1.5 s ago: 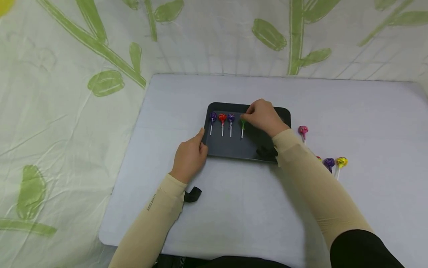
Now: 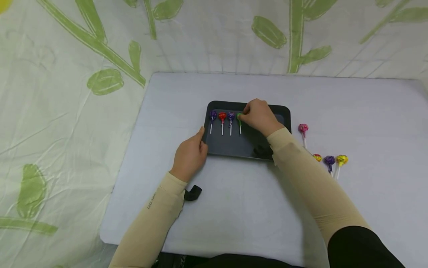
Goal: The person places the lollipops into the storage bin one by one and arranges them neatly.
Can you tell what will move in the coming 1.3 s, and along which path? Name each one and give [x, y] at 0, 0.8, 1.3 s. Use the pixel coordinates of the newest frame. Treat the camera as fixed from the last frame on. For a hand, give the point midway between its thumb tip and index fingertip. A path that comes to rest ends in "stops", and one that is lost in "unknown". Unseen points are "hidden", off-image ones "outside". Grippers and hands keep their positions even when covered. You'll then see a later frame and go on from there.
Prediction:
right hand: [239, 116] [239, 116] [248, 112]

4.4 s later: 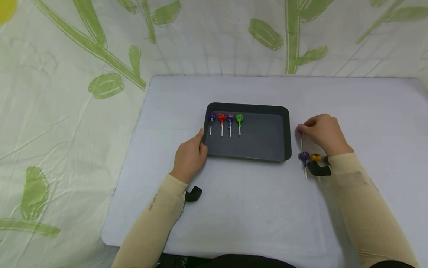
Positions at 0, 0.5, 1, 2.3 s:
pink lollipop: [302, 133] [301, 132] [297, 123] [261, 123]
right hand: [299, 128] [300, 126] [294, 116] [258, 116]

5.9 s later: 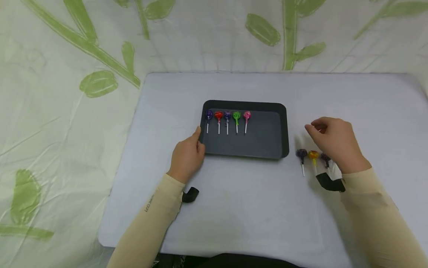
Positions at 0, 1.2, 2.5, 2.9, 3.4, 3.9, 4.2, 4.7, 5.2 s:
yellow lollipop: hidden [337, 160] [337, 152] [328, 146] [314, 138] [300, 129] [290, 127] [277, 125] [271, 124]
right hand: [306, 126] [340, 148] [336, 147] [328, 142] [315, 132] [300, 125] [289, 123] [275, 121] [269, 118]

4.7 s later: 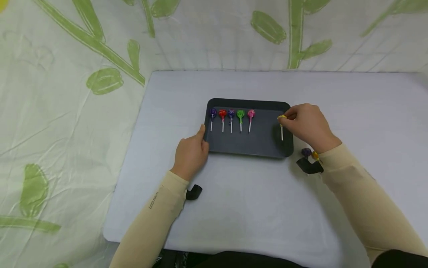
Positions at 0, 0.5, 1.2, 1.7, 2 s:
yellow lollipop: [282, 124] [275, 123] [269, 121] [264, 119] [261, 119]
right hand: [279, 120] [273, 117] [267, 115] [263, 113] [260, 114]

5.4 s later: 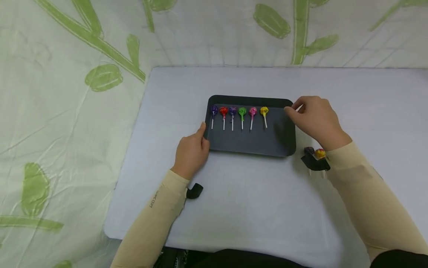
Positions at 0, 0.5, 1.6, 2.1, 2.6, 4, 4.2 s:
purple lollipop: hidden hidden [335, 161] [335, 161] [336, 161] [333, 154] [332, 151]
right hand: [286, 110] [296, 120] [324, 141] [335, 150] [333, 154] [332, 145] [331, 143]

